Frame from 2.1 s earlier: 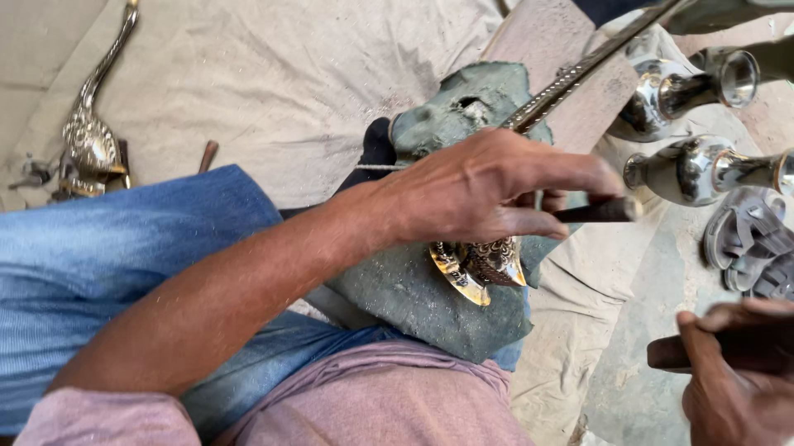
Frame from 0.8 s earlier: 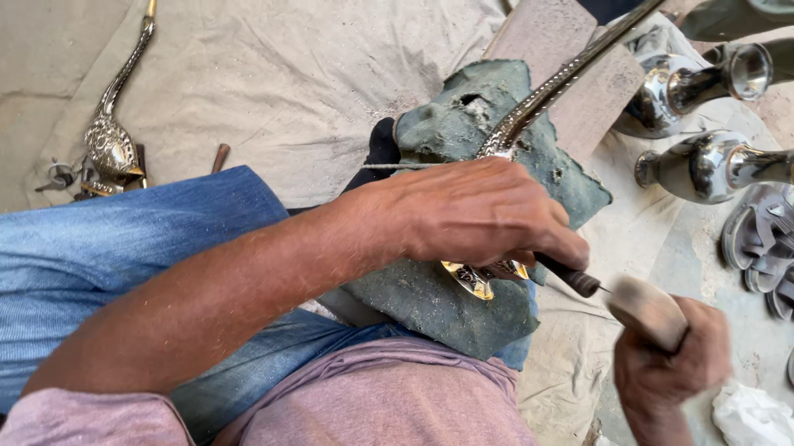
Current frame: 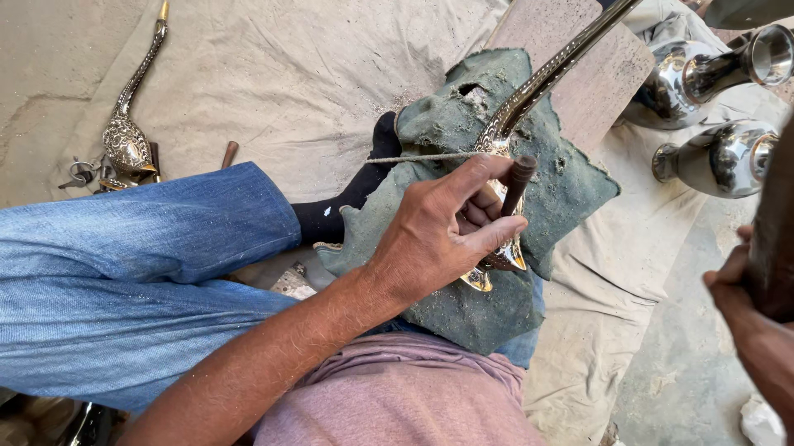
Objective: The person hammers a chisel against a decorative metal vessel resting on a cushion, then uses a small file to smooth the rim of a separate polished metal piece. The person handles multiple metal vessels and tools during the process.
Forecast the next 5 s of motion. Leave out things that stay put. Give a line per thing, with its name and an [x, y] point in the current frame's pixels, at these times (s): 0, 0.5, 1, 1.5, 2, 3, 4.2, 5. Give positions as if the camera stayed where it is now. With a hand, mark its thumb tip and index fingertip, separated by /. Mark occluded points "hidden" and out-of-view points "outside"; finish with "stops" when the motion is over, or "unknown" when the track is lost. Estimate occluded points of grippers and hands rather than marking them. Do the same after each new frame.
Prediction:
dark-handled engraving chisel: [515, 192] [537, 201] [541, 204] [543, 206] [544, 210] [551, 216] [543, 206] [545, 213]
flat wooden mallet stick: [774, 229] [724, 168] [720, 213] [705, 235] [721, 228] [781, 336] [707, 242] [784, 242]
left hand: [519, 230]/[518, 170] [530, 237]/[540, 182] [531, 239]/[544, 187] [531, 244]/[549, 188] [530, 248]/[555, 190] [533, 246]/[564, 190] [530, 240]/[553, 183] [529, 244]/[560, 192]
right hand: [706, 284]/[726, 275] [738, 284]/[750, 275] [734, 290]/[745, 284] [732, 305]/[741, 298] [736, 308]/[745, 303] [711, 309]/[730, 300] [724, 305]/[743, 287] [720, 299]/[741, 272]

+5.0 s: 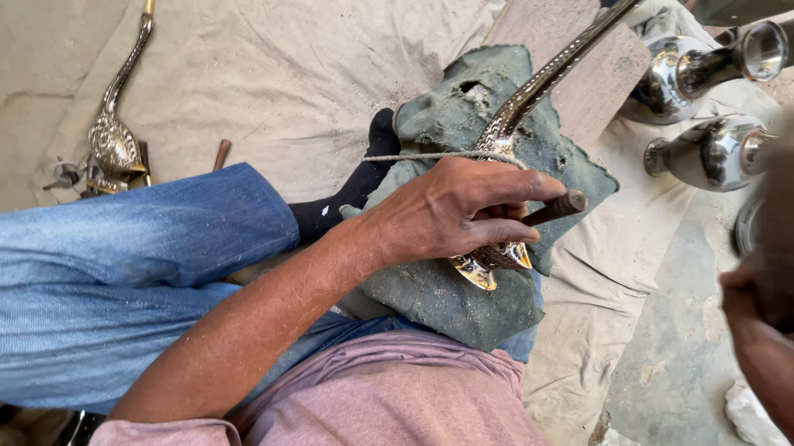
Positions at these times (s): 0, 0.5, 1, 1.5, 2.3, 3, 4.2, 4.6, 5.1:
dark-handled engraving chisel: [548, 212] [552, 215] [554, 221] [555, 223] [561, 226] [561, 230] [568, 213] [551, 192] [558, 201]
flat wooden mallet stick: [777, 235] [783, 300] [782, 303] [772, 325] [759, 334] [787, 327] [770, 335] [770, 196] [756, 301]
left hand: [533, 242]/[564, 191] [536, 248]/[572, 194] [542, 247]/[582, 197] [540, 249]/[581, 205] [545, 248]/[595, 203] [544, 251]/[598, 208] [550, 246]/[595, 193] [544, 225]/[558, 175] [540, 234]/[560, 185]
right hand: [715, 292]/[735, 265] [718, 291]/[739, 266] [715, 298]/[732, 281] [725, 296]/[740, 289] [733, 299]/[749, 289] [718, 309]/[739, 299] [735, 312]/[739, 306] [756, 272]/[721, 267] [732, 265]/[729, 258]

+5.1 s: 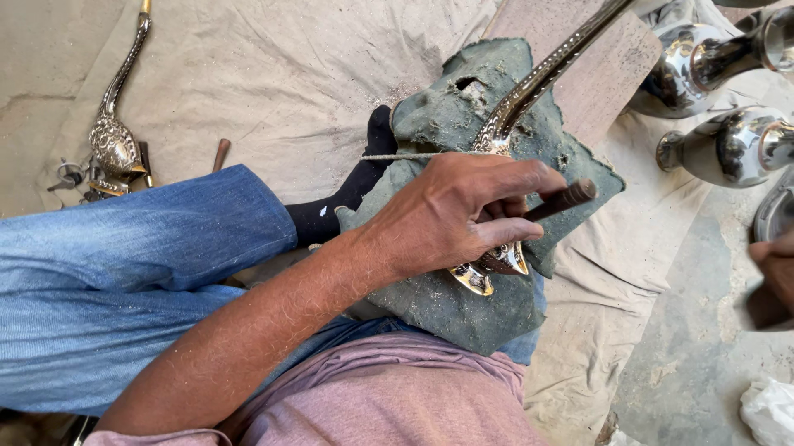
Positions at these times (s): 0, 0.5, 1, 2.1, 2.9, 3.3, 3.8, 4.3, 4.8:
dark-handled engraving chisel: [556, 204] [534, 195] [546, 203] [565, 179] [559, 159] [566, 169] [565, 171] [572, 178] [573, 184]
flat wooden mallet stick: [772, 304] [754, 144] [690, 206] hidden [725, 306] [775, 233] [783, 204] [782, 216] [723, 227]
left hand: [537, 238]/[558, 187] [528, 231]/[534, 182] [535, 237]/[548, 184] [540, 210]/[585, 146] [542, 201]/[571, 137] [545, 203]/[586, 139] [541, 205]/[585, 141] [548, 209]/[594, 148] [552, 213]/[606, 162]
right hand: [748, 265]/[745, 258] [731, 261]/[737, 248] [727, 257]/[742, 234] unknown

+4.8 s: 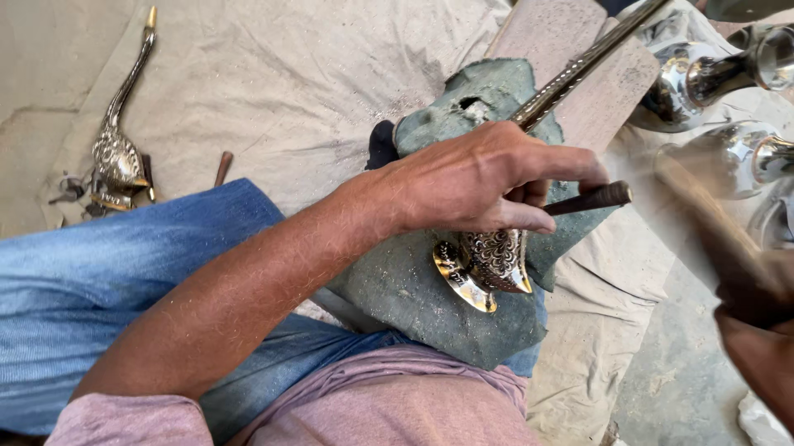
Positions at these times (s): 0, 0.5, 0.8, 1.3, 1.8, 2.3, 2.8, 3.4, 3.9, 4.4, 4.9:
dark-handled engraving chisel: [577, 203] [578, 209] [578, 211] [581, 216] [585, 217] [584, 221] [589, 221] [543, 159] [544, 171] [506, 130] [458, 180]
flat wooden mallet stick: [722, 242] [717, 252] [709, 248] [780, 322] [742, 346] [728, 279] [774, 329] [722, 154] [628, 188] [682, 185] [521, 366]
engraved brass swan figurine: [496, 249] [496, 249] [496, 249] [496, 249] [496, 249] [496, 249] [496, 249] [496, 249] [496, 249] [496, 249] [493, 219]
left hand: [555, 231]/[609, 182] [555, 238]/[615, 186] [552, 240]/[614, 190] [550, 245]/[615, 194] [551, 249]/[620, 196] [549, 252]/[625, 197] [555, 249]/[635, 194] [538, 198]/[549, 144] [531, 208]/[549, 153] [507, 184]/[512, 124] [482, 261]/[466, 152]
right hand: [714, 304]/[737, 285] [719, 309]/[742, 290] [716, 300]/[736, 296] [737, 314]/[757, 310] [734, 313]/[755, 309] [724, 315]/[744, 314] [708, 318]/[734, 310] [705, 244]/[709, 241] [664, 226]/[664, 213] [649, 256]/[656, 232] [535, 315]/[547, 304]

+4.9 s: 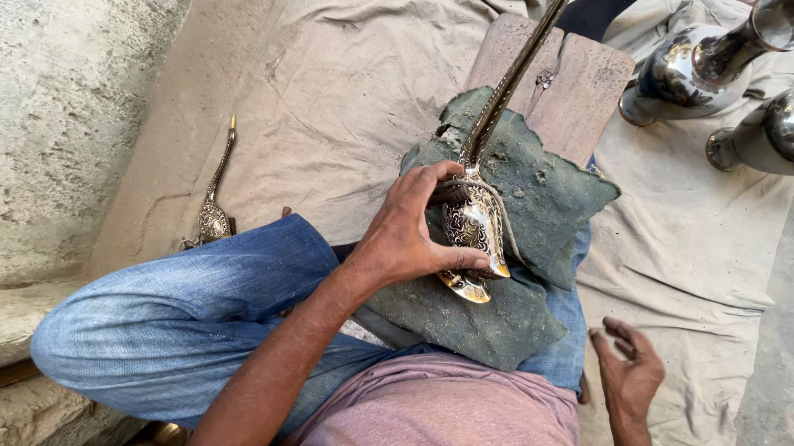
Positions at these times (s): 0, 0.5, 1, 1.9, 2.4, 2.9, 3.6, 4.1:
dark-handled engraving chisel: [447, 195] [455, 191] [443, 203] [470, 270] [452, 340] [507, 103] [368, 7] hidden
engraved brass swan figurine: [471, 221] [479, 213] [470, 230] [477, 223] [477, 225] [467, 227] [385, 198] [175, 188]
thin grey cord: [489, 191] [489, 191] [489, 191] [504, 244] [476, 332] [433, 271] [449, 277] [443, 250]
left hand: [479, 263]/[452, 170] [494, 271]/[451, 163] [469, 290]/[445, 178] [494, 288]/[457, 258] [461, 342]/[451, 323] [518, 113]/[492, 105] outside [210, 40]/[185, 33]
right hand: [590, 331]/[603, 318] [521, 250]/[521, 211] [519, 264]/[519, 212] [535, 249]/[532, 237] [492, 307]/[493, 294] [487, 304]/[483, 294] [468, 302]/[479, 293] [485, 284]/[492, 275]

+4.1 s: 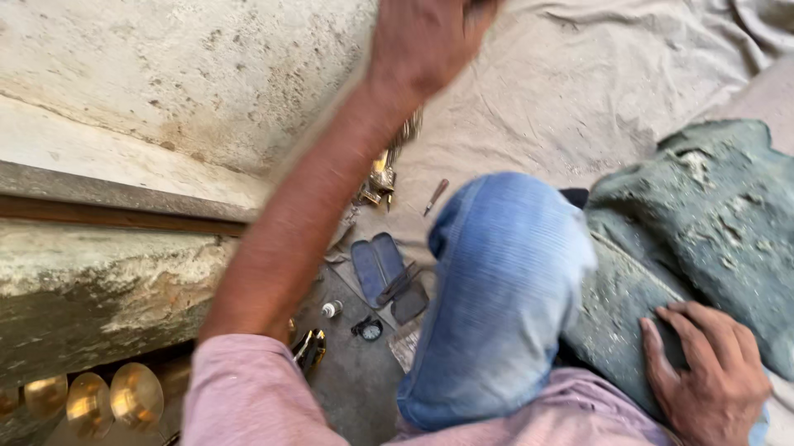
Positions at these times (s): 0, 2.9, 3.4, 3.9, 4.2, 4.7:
engraved brass swan figurine: [404, 128] [405, 215] stops
thin grey cord: [639, 269] hidden hidden hidden hidden [641, 237]
dark polished swan figurine: hidden [282, 375] [276, 379] [333, 427] [395, 322] [515, 133]
dark polished swan figurine: hidden [302, 354] [301, 356] [349, 422] [415, 324] [540, 139]
left hand: [500, 6]/outside [270, 396]/[221, 431] [244, 403]/[230, 435] [300, 368]/[279, 357] [379, 256]/[365, 224] [514, 75]/[525, 44]

